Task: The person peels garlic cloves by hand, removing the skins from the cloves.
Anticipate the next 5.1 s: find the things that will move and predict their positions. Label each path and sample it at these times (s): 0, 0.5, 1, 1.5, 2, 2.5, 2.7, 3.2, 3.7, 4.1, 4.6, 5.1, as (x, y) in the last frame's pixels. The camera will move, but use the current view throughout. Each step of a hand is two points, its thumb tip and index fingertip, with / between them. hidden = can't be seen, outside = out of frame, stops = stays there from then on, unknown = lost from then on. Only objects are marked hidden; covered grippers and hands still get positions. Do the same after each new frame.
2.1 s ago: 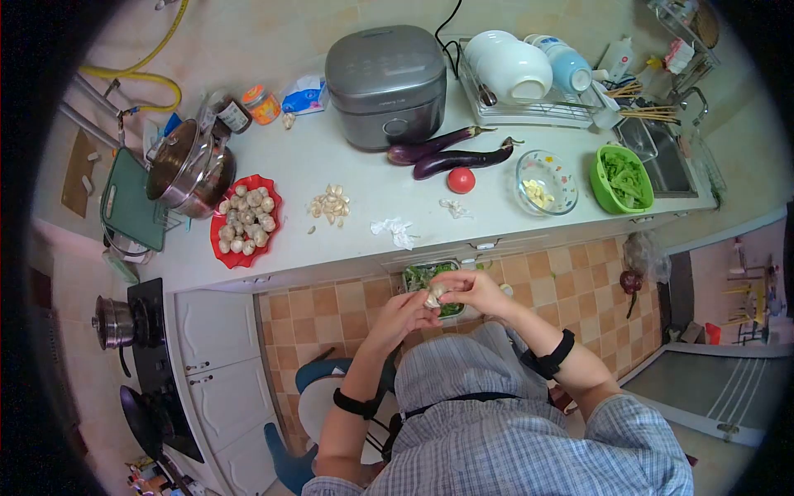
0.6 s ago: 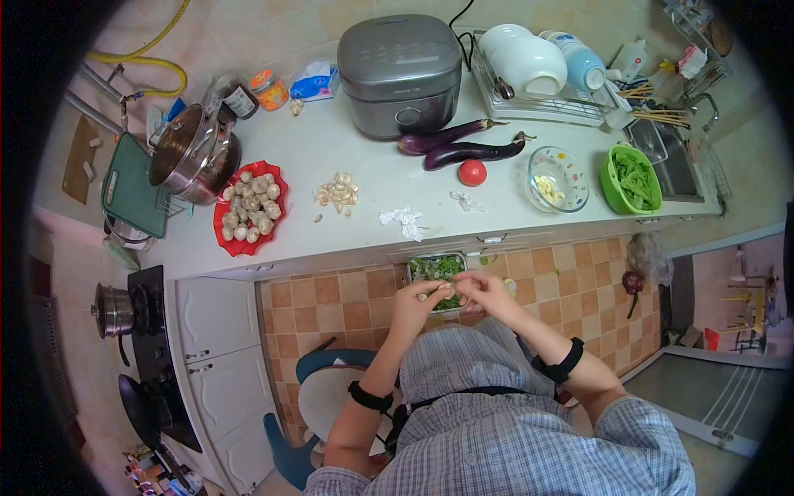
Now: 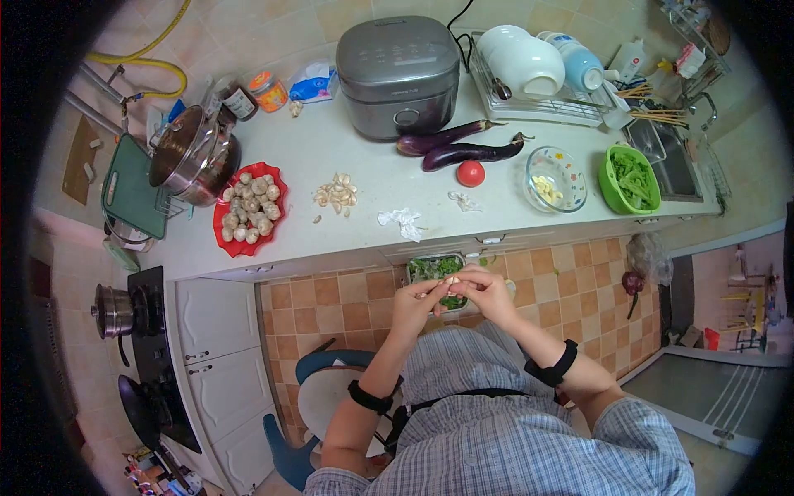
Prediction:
garlic clove: (452, 281) (454, 277) (442, 273) (394, 291) (387, 288) (385, 292) (379, 301) (368, 307) (367, 292) (388, 278) (431, 233) (464, 234)
large crumpled white tissue: (402, 222) (402, 222) (402, 222) (393, 220) (471, 203) (405, 235) (398, 222) (434, 217) (457, 214) (468, 201) (480, 206) (480, 206)
left hand: (445, 285)/(448, 281) (451, 283)/(448, 274) (442, 276)/(447, 277) (389, 293)/(394, 293) (382, 288)/(387, 286) (379, 294)/(384, 289) (371, 302)/(377, 298) (360, 307)/(368, 303) (359, 295)/(364, 289) (381, 278)/(385, 273) (424, 233)/(426, 230) (409, 197)/(406, 190)
right hand: (455, 288)/(449, 282) (458, 280)/(451, 276) (446, 270)/(446, 268) (406, 228)/(394, 217) (480, 201)/(474, 191) (412, 239)/(406, 237) (407, 226)/(400, 221) (448, 222)/(440, 213) (469, 218)/(462, 209) (480, 207)/(476, 196) (436, 227)/(429, 228) (466, 234)/(462, 232)

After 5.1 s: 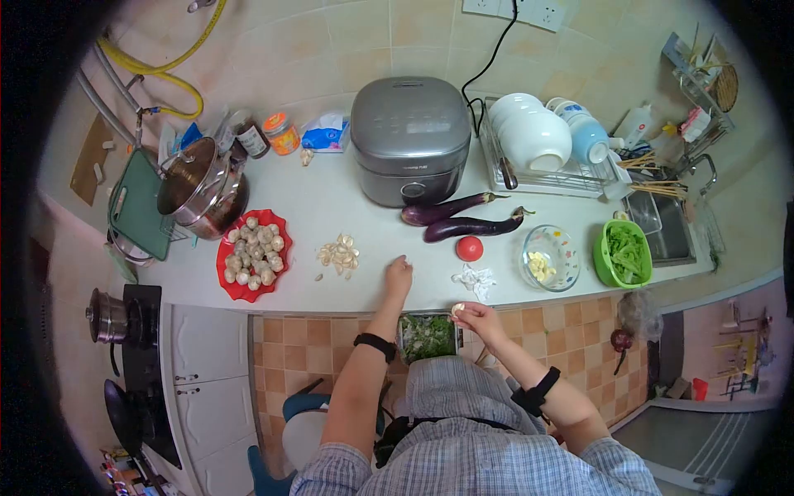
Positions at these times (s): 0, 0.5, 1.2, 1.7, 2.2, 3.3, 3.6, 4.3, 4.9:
garlic clove: (458, 310) (447, 315) (438, 320) (434, 335) (424, 339) (435, 349) (436, 339) (430, 345) (432, 353)
left hand: (409, 266)/(406, 257) (439, 306)/(440, 302) (417, 322)/(425, 321) (425, 336)/(431, 330) (421, 346)/(426, 336) (432, 356)/(434, 343) (426, 347)/(433, 334) (423, 350)/(428, 339) (426, 356)/(435, 347)
right hand: (460, 311)/(456, 307) (453, 317)/(453, 308) (439, 324)/(434, 314) (445, 335)/(429, 327) (437, 336)/(431, 334) (441, 343)/(437, 343) (447, 336)/(440, 337) (440, 352)/(437, 344) (442, 358)/(443, 345)

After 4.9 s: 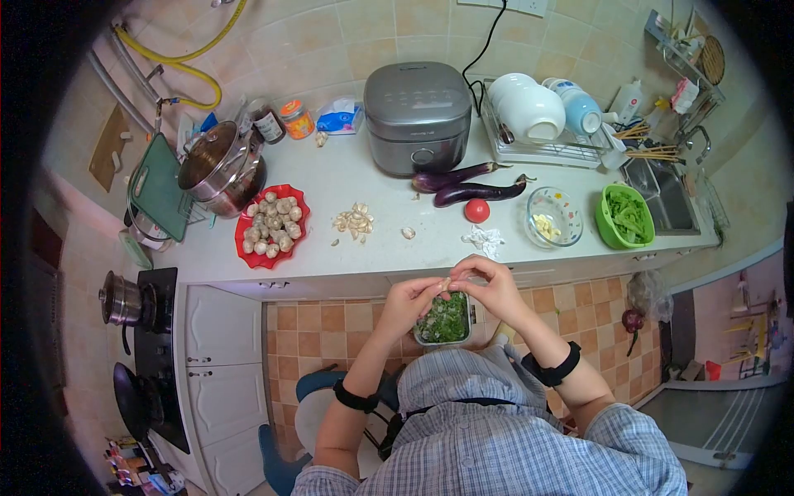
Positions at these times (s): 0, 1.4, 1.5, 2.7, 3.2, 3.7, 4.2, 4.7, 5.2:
garlic clove: (445, 284) (444, 276) (443, 275) (439, 280) (454, 291) (455, 278) (470, 271) (470, 256) (466, 243)
left hand: (439, 287)/(448, 281) (437, 281)/(440, 275) (436, 281)/(440, 275) (436, 282)/(439, 277) (452, 289)/(452, 288) (450, 276)/(452, 281) (467, 268)/(464, 273) (465, 252)/(463, 255) (456, 242)/(466, 242)
right hand: (455, 286)/(456, 273) (454, 277)/(449, 274) (455, 277)/(450, 272) (447, 282)/(442, 275) (463, 284)/(458, 284) (466, 279)/(457, 274) (481, 269)/(470, 267) (478, 254)/(469, 253) (481, 241)/(474, 238)

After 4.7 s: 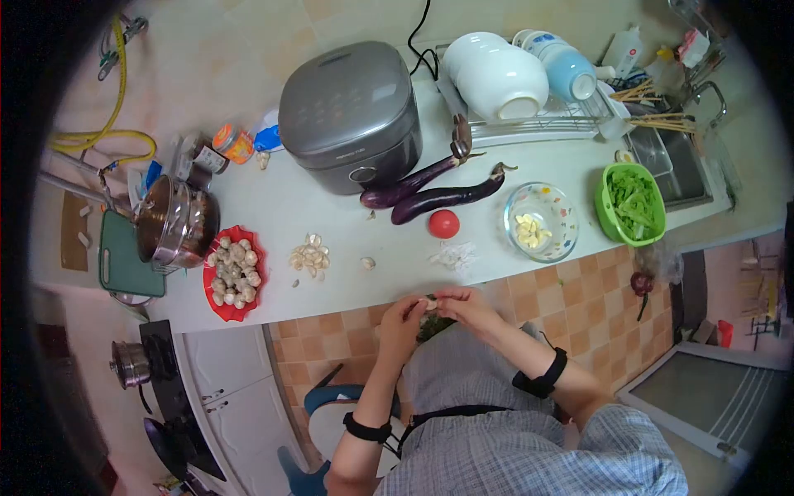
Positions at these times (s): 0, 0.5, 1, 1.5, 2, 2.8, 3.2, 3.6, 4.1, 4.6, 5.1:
garlic clove: (431, 304) (420, 298) (418, 298) (426, 312) (433, 323) (429, 336) (429, 334) (430, 329) (433, 323) (431, 318) (423, 319)
left hand: (423, 304)/(423, 302) (407, 298)/(421, 295) (409, 302)/(419, 302) (416, 314)/(429, 311) (432, 331)/(434, 323) (427, 345)/(428, 333) (427, 346)/(422, 334) (427, 342)/(422, 330) (431, 336)/(426, 326) (428, 327)/(425, 321) (423, 328)/(418, 321)
right hand: (439, 302)/(431, 297) (438, 293)/(430, 288) (438, 311)/(433, 298) (442, 319)/(438, 310) (445, 320)/(441, 317) (445, 338)/(439, 329) (441, 330)/(430, 326) (443, 321)/(431, 319) (446, 313)/(436, 315) (444, 310)/(433, 311) (439, 314)/(428, 311)

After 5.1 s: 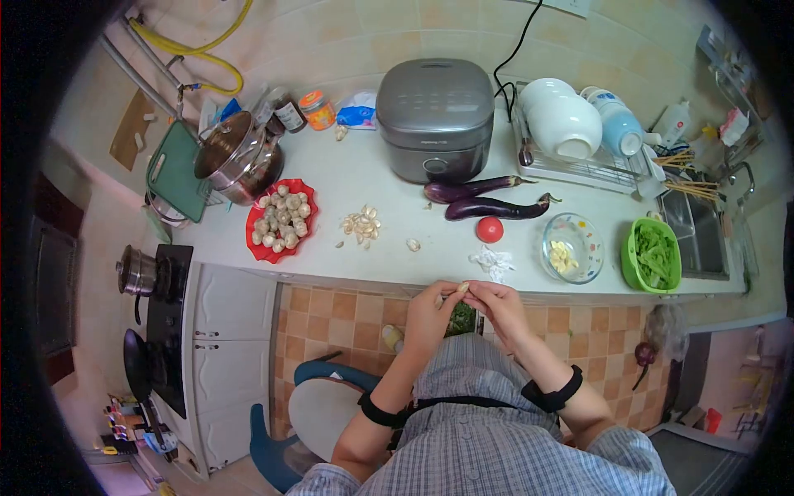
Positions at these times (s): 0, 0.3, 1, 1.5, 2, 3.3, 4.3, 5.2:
right hand: (477, 286)/(467, 284) (480, 286)/(471, 285) (480, 286)/(471, 284) (470, 290)/(469, 290) (472, 293)/(469, 287) (478, 292)/(480, 287) (478, 314)/(477, 310) (485, 295)/(482, 291)

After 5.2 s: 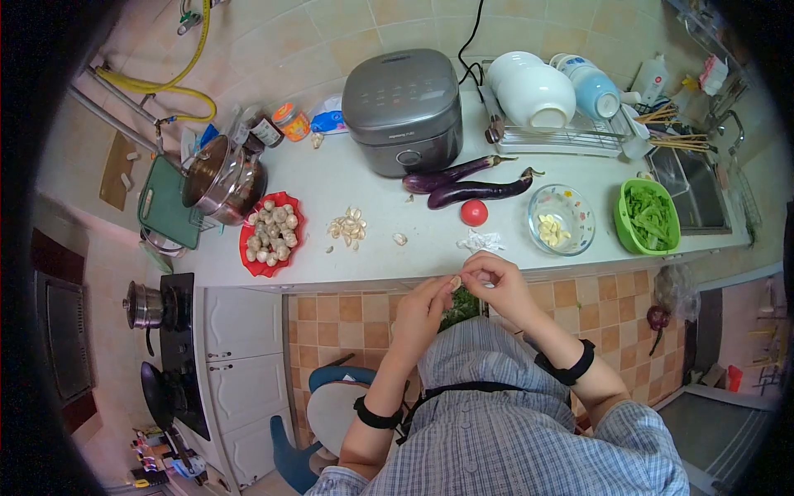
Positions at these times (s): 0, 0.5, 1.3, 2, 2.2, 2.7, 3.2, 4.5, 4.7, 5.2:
garlic clove: (454, 283) (446, 278) (394, 240) (376, 232) (371, 235) (339, 238) (314, 237) (317, 244) (324, 245) (393, 263)
garlic clove: hidden hidden hidden hidden hidden hidden hidden (296, 257) (302, 256) (381, 251)
left hand: (448, 288)/(452, 279) (437, 279)/(451, 284) (387, 238)/(392, 257) (368, 230)/(375, 247) (362, 233)/(371, 247) (333, 239)/(345, 250) (309, 236)/(323, 244) (310, 244)/(312, 239) (317, 244)/(321, 240) (383, 250)/(386, 245)
right hand: (466, 280)/(463, 276) (458, 284)/(456, 269) (400, 253)/(405, 243) (381, 238)/(387, 229) (379, 242)/(383, 231) (346, 241)/(343, 228) (322, 236)/(320, 226) (318, 252)/(321, 240) (324, 255)/(329, 243) (391, 269)/(396, 262)

